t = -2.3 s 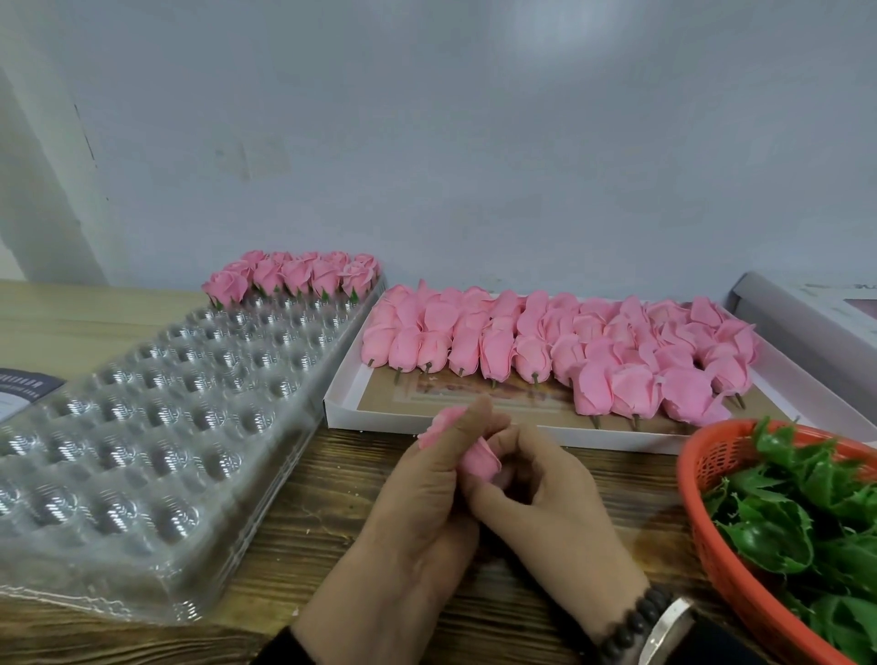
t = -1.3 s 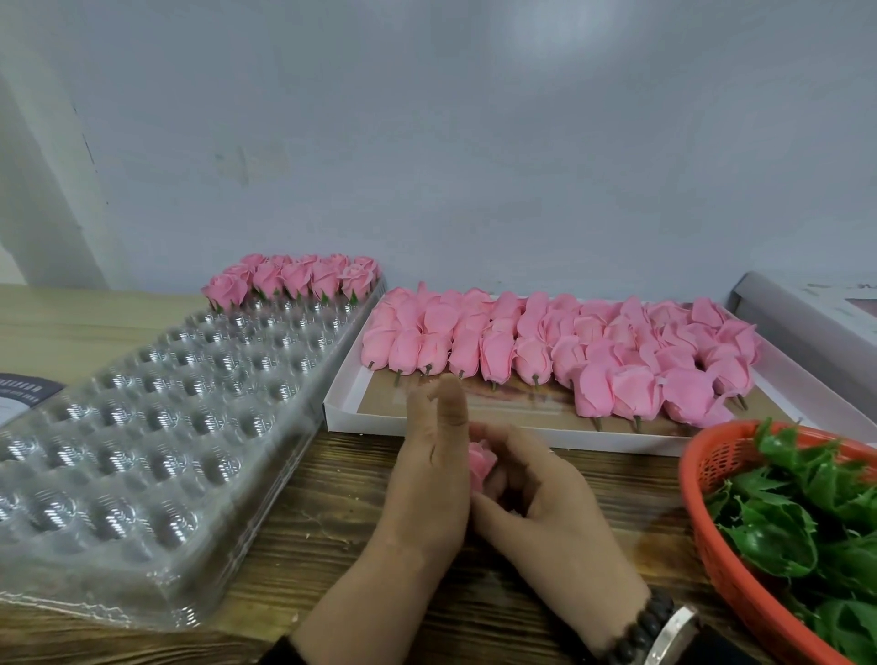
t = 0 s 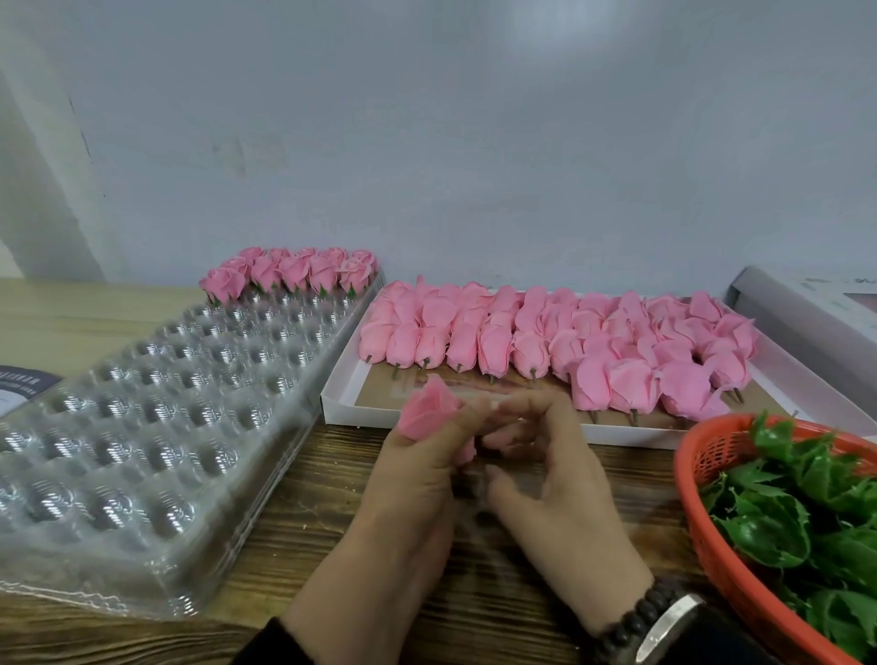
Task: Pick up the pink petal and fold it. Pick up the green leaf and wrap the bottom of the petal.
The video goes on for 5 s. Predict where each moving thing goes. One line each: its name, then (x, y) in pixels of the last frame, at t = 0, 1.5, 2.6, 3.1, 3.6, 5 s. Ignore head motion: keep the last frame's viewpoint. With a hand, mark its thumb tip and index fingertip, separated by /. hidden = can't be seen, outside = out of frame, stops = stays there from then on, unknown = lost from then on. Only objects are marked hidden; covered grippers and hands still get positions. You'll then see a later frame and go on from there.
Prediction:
pink rose bud: (436, 418) (474, 469) (475, 459) (477, 459) (498, 457) (512, 438)
green plastic leaf base: hidden hidden hidden hidden (505, 392) (472, 440)
left hand: (500, 406)/(504, 401) (511, 515)/(476, 351) unknown
right hand: (479, 471)/(489, 421) (450, 482)/(455, 470) (476, 455)/(490, 453) (478, 456)/(492, 449) (486, 451)/(494, 443) (512, 447)/(525, 442)

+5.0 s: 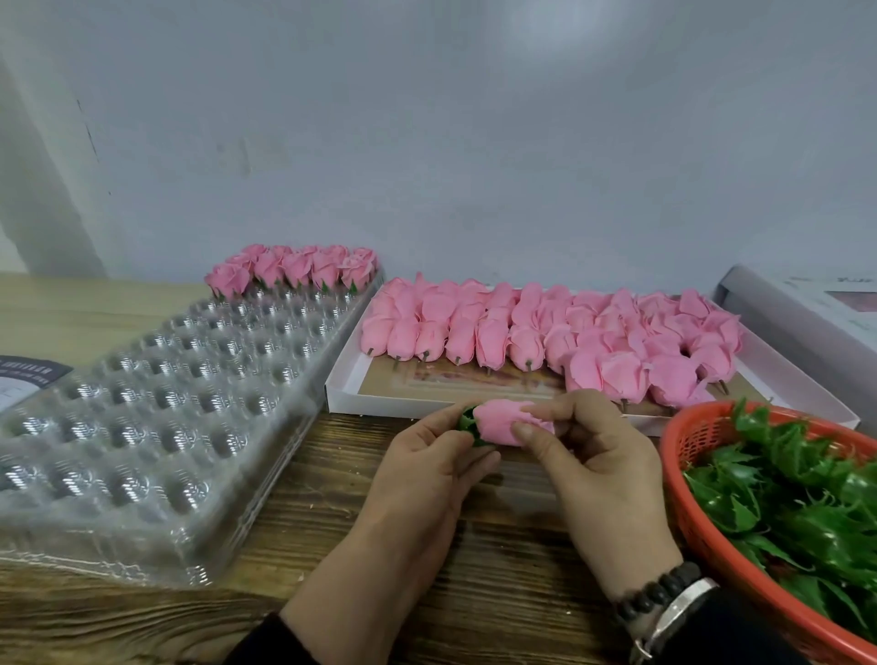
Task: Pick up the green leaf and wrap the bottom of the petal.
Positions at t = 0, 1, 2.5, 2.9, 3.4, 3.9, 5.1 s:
pink rose bud: (508, 422) (507, 425) (442, 419) (430, 417) (441, 416) (476, 443) (484, 453)
green plastic leaf base: (470, 425) (479, 425) (480, 452) (471, 444) (476, 450) hidden hidden
left hand: (471, 433)/(496, 402) (507, 451)/(542, 404) (489, 394)/(519, 402) (477, 391)/(492, 421) (523, 421)/(518, 424) (510, 455)/(512, 446) (526, 476)/(535, 488)
right hand: (508, 430)/(520, 423) (504, 437)/(508, 436) (452, 476)/(473, 436) (435, 471)/(459, 429) (448, 466)/(455, 462) (457, 448)/(447, 404) (502, 432)/(473, 393)

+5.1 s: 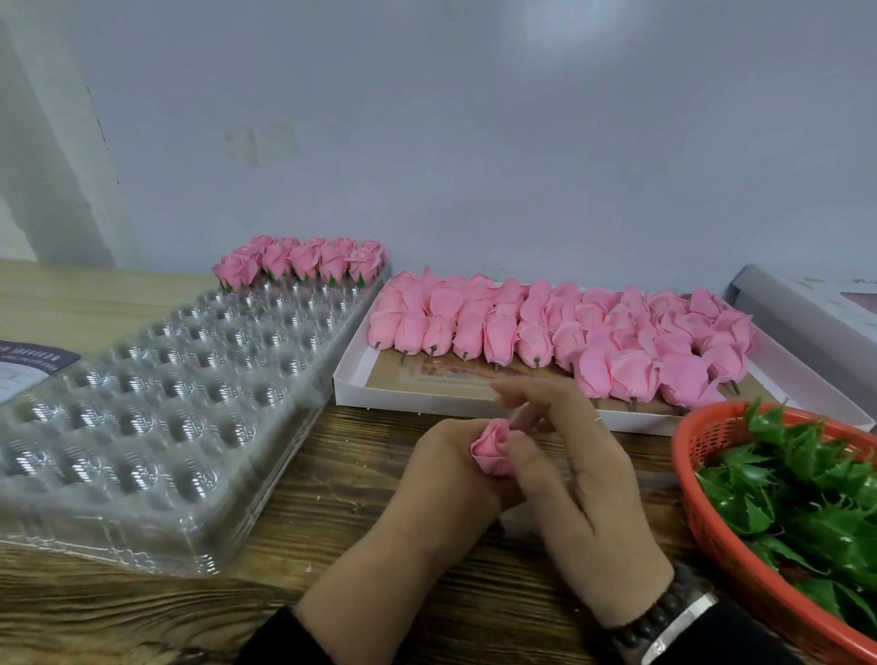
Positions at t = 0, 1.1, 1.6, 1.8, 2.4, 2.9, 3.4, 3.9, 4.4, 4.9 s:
pink rose bud: (493, 448) (439, 414) (444, 409) (466, 417) (537, 455) (515, 444) (530, 459) (548, 452) (515, 454) (517, 469)
left hand: (534, 472)/(544, 484) (507, 383)/(512, 384) (533, 399)/(524, 403) (524, 418)/(524, 428) (554, 462)/(579, 463) (552, 449)/(561, 468) (549, 462)/(574, 476) (552, 451)/(566, 460) (548, 460)/(562, 483) (543, 450)/(573, 470)
right hand: (513, 427)/(485, 387) (462, 474)/(462, 412) (458, 461)/(453, 440) (510, 404)/(498, 379) (483, 438)/(460, 415) (526, 417)/(497, 368) (482, 436)/(456, 409) (506, 421)/(467, 402) (453, 468)/(450, 405) (508, 424)/(475, 389)

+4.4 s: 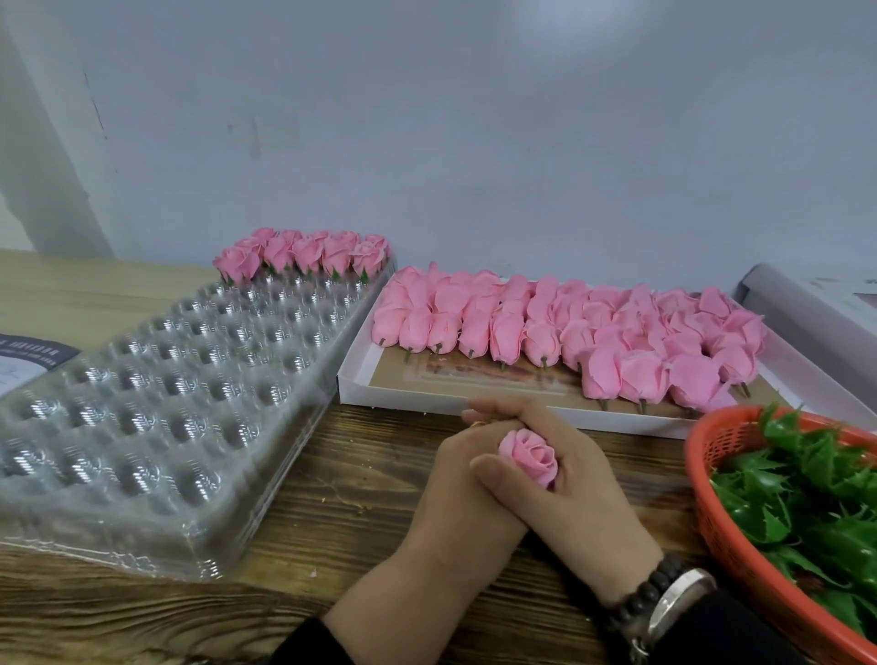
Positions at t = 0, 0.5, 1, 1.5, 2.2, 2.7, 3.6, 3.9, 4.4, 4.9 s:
pink rose bud: (528, 458) (528, 473) (539, 459) (560, 461) (434, 401) (460, 410) (495, 401) (488, 406) (482, 406) (479, 402)
left hand: (560, 464)/(577, 489) (554, 453)/(584, 474) (560, 462)/(577, 486) (560, 449)/(578, 448) (497, 391)/(501, 387) (530, 400)/(533, 399) (550, 421)/(525, 395) (536, 418)/(524, 401) (526, 418)/(527, 408) (518, 407)/(518, 394)
right hand: (465, 473)/(460, 406) (522, 429)/(486, 390) (490, 459)/(470, 402) (499, 425)/(466, 415) (487, 447)/(504, 413) (473, 465)/(488, 404) (482, 441)/(502, 406) (484, 448)/(495, 407) (480, 453)/(494, 410) (486, 453)/(491, 400)

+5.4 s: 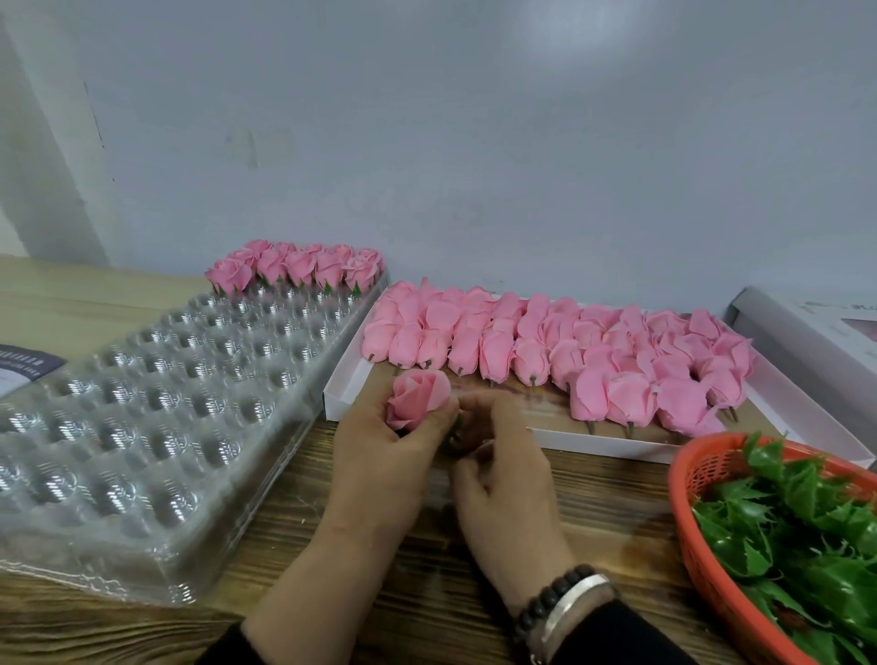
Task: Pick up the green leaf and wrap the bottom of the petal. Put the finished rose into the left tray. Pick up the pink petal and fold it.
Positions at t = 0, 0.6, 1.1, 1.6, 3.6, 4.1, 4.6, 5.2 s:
pink rose bud: (419, 399) (235, 225) hidden hidden (256, 277) stops
pink rose bud: (588, 395) (588, 395) (588, 395) (588, 395) (588, 376) (462, 418) (475, 438) (473, 434)
left hand: (456, 402)/(449, 390) (269, 232)/(254, 221) unknown
right hand: (465, 460)/(443, 413) (436, 490)/(413, 433) unknown

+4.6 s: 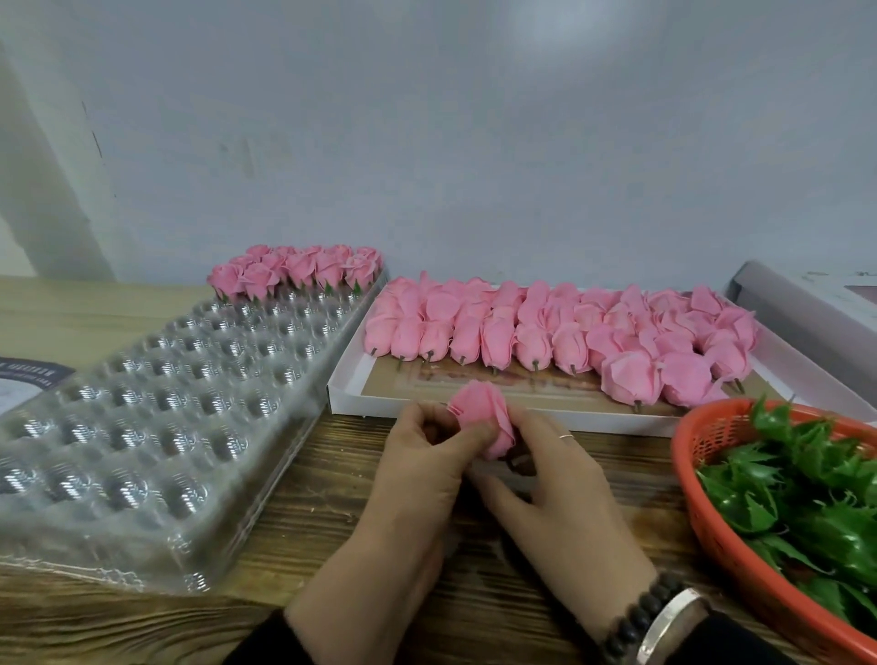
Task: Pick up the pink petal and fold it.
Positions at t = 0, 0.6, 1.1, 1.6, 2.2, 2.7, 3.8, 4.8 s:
pink rose bud: (481, 417) (478, 410) (463, 419) (466, 428) (449, 421) (452, 422) (453, 416) (491, 437)
left hand: (495, 429)/(472, 420) (542, 418)/(538, 425) (509, 400)/(523, 401) (507, 409)/(531, 412) (479, 387)/(500, 409) (489, 387)/(500, 412) (513, 424)/(484, 430) (537, 490)/(496, 340)
right hand: (466, 466)/(467, 419) (469, 451)/(477, 413) (464, 451)/(465, 431) (495, 438)/(481, 431) (454, 470)/(485, 428) (449, 470)/(466, 426) (477, 437)/(482, 410) (485, 441)/(485, 433)

